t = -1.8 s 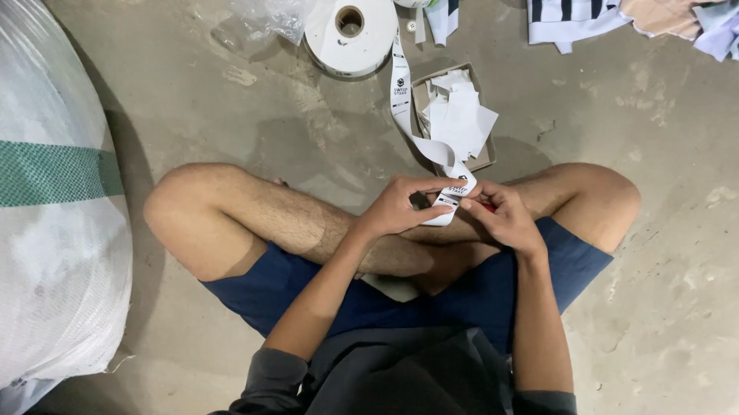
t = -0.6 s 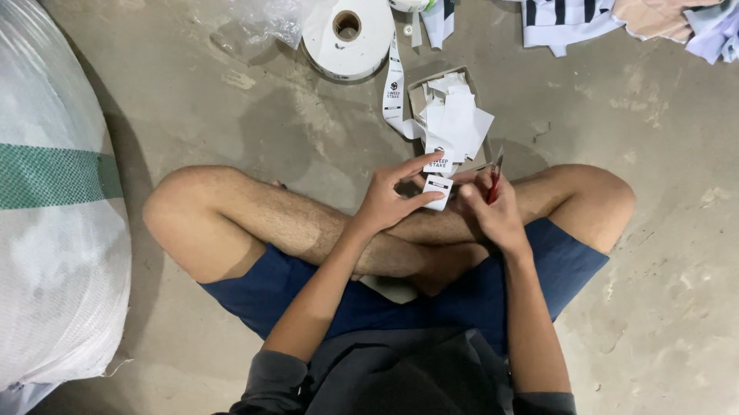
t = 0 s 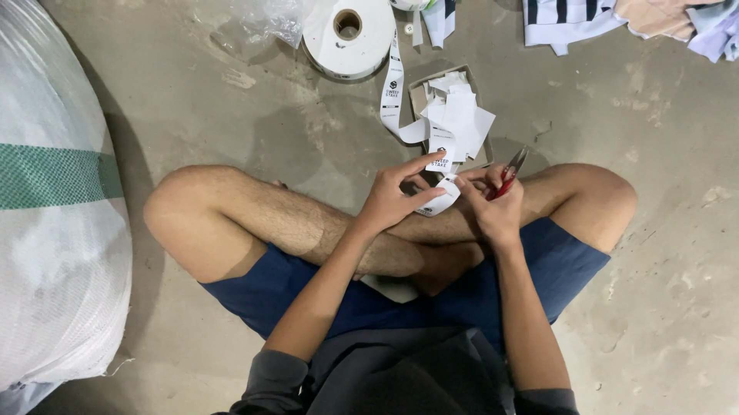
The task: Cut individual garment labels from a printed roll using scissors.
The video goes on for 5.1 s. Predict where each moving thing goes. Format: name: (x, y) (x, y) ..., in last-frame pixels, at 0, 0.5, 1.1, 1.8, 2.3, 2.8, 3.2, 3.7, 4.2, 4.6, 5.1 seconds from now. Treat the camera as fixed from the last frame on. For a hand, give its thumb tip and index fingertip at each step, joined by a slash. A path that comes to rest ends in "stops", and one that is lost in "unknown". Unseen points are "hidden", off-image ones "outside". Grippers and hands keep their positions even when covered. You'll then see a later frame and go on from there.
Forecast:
red-handled snips: (509, 175) (559, 130) (467, 145) (504, 155) (466, 167) (451, 173) (448, 175) (439, 183) (445, 187) (462, 182) (452, 176)
printed label strip: (439, 152) (404, 135) (388, 137) (450, 182) (415, 173) (395, 168) (393, 167) (390, 164) (394, 169) (396, 161) (406, 138)
cut white label: (440, 198) (485, 126) (454, 111) hidden hidden hidden hidden hidden hidden hidden hidden
left hand: (443, 194)/(443, 153) (388, 150)/(392, 138) (376, 160)/(380, 136) (437, 218)/(447, 212) (418, 162)/(415, 158) (386, 136)/(388, 135) (381, 133)/(383, 131) (376, 134)/(378, 126) (388, 144)/(367, 119) (395, 152)/(388, 134) (404, 107)/(372, 95)
right hand: (455, 178)/(491, 187) (508, 119)/(538, 139) (450, 143)/(459, 142) (456, 160)/(490, 170) (420, 184)/(456, 186) (411, 200)/(445, 192) (413, 202)/(445, 193) (409, 206)/(433, 196) (412, 222)/(443, 201) (419, 184)/(449, 193) (426, 169)/(444, 182)

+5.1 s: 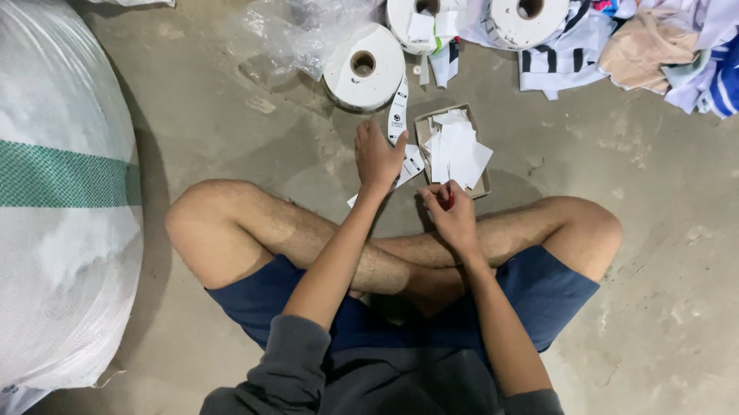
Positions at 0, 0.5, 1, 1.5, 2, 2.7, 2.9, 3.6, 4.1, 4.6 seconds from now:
red-handled snips: (448, 197) (461, 200) (463, 197) (455, 195) (474, 192) (467, 205) (469, 200) (454, 205) (496, 192) (509, 192)
printed label strip: (406, 161) (420, 173) (413, 174) (419, 190) (438, 213) (415, 174) (415, 175) (395, 178) (416, 188) (412, 185)
left hand: (405, 133)/(377, 121) (426, 177)/(419, 185) (418, 174)/(408, 167) (424, 226)/(423, 227) (442, 263)/(440, 261) (416, 186)/(416, 199) (417, 187)/(416, 184) (391, 184)/(403, 171) (426, 223)/(426, 215) (420, 211)/(418, 211)
right hand: (424, 190)/(441, 202) (441, 185)/(453, 202) (444, 185)/(454, 200) (424, 199)/(447, 203) (437, 186)/(462, 199) (423, 202)/(455, 210) (421, 204)/(453, 211) (415, 225)/(445, 217) (456, 189)/(480, 199) (475, 179)/(491, 198)

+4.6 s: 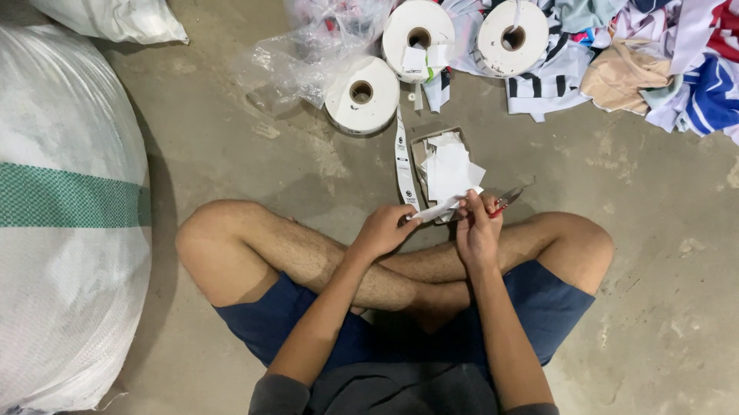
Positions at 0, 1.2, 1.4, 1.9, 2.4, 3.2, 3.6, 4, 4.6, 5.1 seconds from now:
red-handled snips: (503, 203) (462, 209) (461, 210) (473, 207) (452, 223) (482, 209) (480, 210) (496, 207) (492, 209) (446, 230)
printed label strip: (410, 198) (403, 191) (403, 188) (409, 196) (425, 214) (427, 206) (429, 210) (417, 199) (414, 196) (406, 210)
cut white label: hidden hidden hidden hidden hidden (422, 235) (434, 222) (434, 201) (451, 193) hidden
left hand: (418, 223)/(417, 222) (397, 186)/(396, 162) (401, 194)/(392, 159) (415, 205)/(407, 164) (431, 233)/(436, 189) (426, 225)/(430, 186) (412, 223)/(435, 194) (430, 217)/(423, 234) (424, 222)/(431, 223) (409, 193)/(418, 181)
right hand: (470, 191)/(487, 209) (419, 218)/(449, 225) (418, 218)/(449, 224) (452, 201)/(462, 218) (453, 226)/(452, 224) (464, 202)/(449, 216) (444, 216)/(471, 222) (462, 210)/(483, 214) (448, 211)/(478, 217) (416, 258)/(448, 246)

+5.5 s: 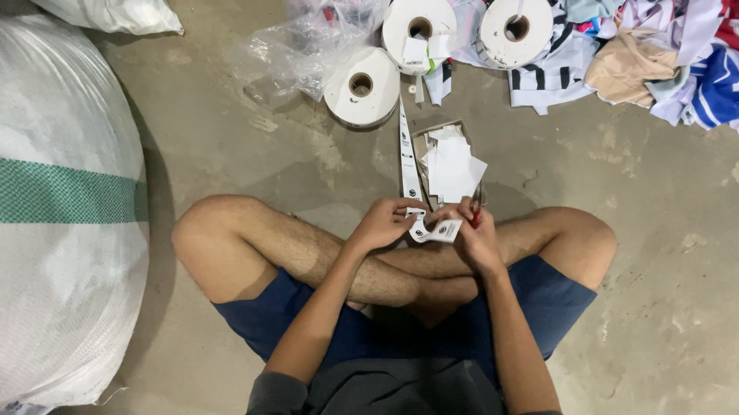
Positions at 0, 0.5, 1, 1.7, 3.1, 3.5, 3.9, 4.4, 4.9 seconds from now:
white printed label roll: (360, 86) (360, 86) (359, 85) (365, 120) (378, 148) (370, 211) (371, 162) (381, 174) (359, 187)
red-handled snips: (476, 212) (472, 206) (457, 209) (440, 185) hidden hidden hidden hidden hidden
printed label strip: (413, 207) (397, 197) (393, 192) (393, 192) (402, 194) (432, 186) (442, 177) (429, 178) (439, 163)
left hand: (416, 215)/(429, 202) (399, 204)/(399, 196) (384, 116)/(365, 78) (398, 145)/(377, 130) (360, 142)/(379, 142) (345, 187)/(365, 188) (329, 148)/(363, 144) (365, 161)/(381, 162) (334, 168)/(364, 169)
right hand: (445, 211)/(467, 217) (445, 197)/(452, 199) (440, 197)/(450, 213) (439, 183)/(449, 178) (418, 177)/(410, 190) (458, 161)/(443, 170) (397, 200)/(402, 161) (468, 156)/(444, 179) (437, 165)/(457, 171)

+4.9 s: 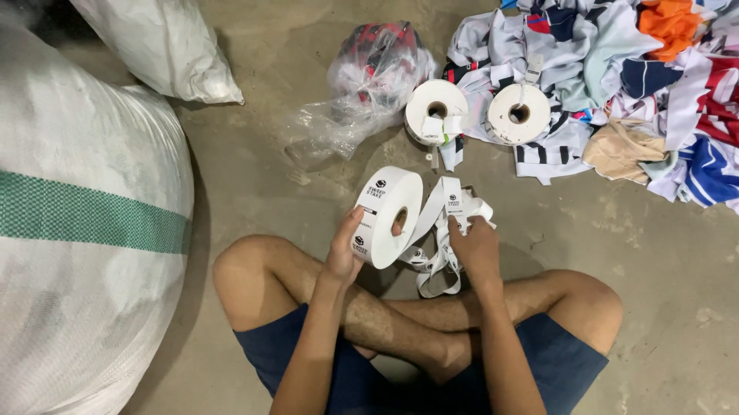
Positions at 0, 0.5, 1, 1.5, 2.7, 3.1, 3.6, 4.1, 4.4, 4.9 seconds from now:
white printed label roll: (388, 217) (394, 184) (392, 237) (371, 174) (366, 177) (379, 151) (383, 166) stops
printed label strip: (453, 213) (437, 233) (455, 215) (442, 218) (444, 230) (424, 231) (427, 252) (428, 262) (430, 262) (437, 253)
left hand: (365, 205)/(389, 208) (372, 180)/(389, 187) (360, 217)/(386, 227) (332, 170)/(362, 156) (330, 172)/(355, 160) (407, 161)/(374, 156) (417, 185)/(381, 155) (416, 183)/(388, 162) (413, 187)/(391, 166) (407, 173)/(403, 166)
right hand: (451, 215)/(469, 222) (419, 242)/(415, 277) (452, 166)/(455, 190) (395, 250)/(377, 258) (420, 234)/(368, 242) (394, 258)/(373, 275) (416, 298)/(398, 318) (417, 345)/(383, 353) (425, 344)/(387, 351) (443, 310)/(407, 323)

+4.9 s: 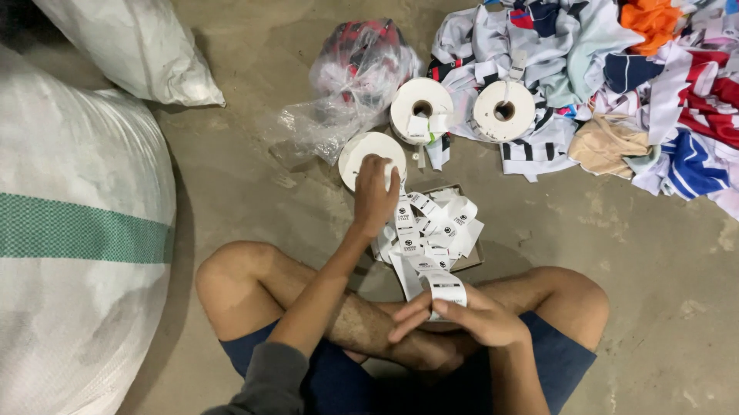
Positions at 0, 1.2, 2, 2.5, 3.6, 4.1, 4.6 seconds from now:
printed label strip: (425, 248) (426, 233) (424, 236) (413, 232) (416, 235) (406, 237) (401, 241)
left hand: (394, 169)/(391, 162) (410, 262)/(420, 208) (417, 265)/(441, 221) (330, 208)/(339, 185) (419, 251)/(427, 239) (401, 235)/(409, 228) (374, 211)/(382, 199)
right hand: (431, 305)/(397, 319) (438, 253)/(427, 272) (430, 241)/(422, 262) (450, 249)/(441, 264) (435, 232)/(423, 249) (406, 251)/(422, 222) (416, 269)/(395, 276)

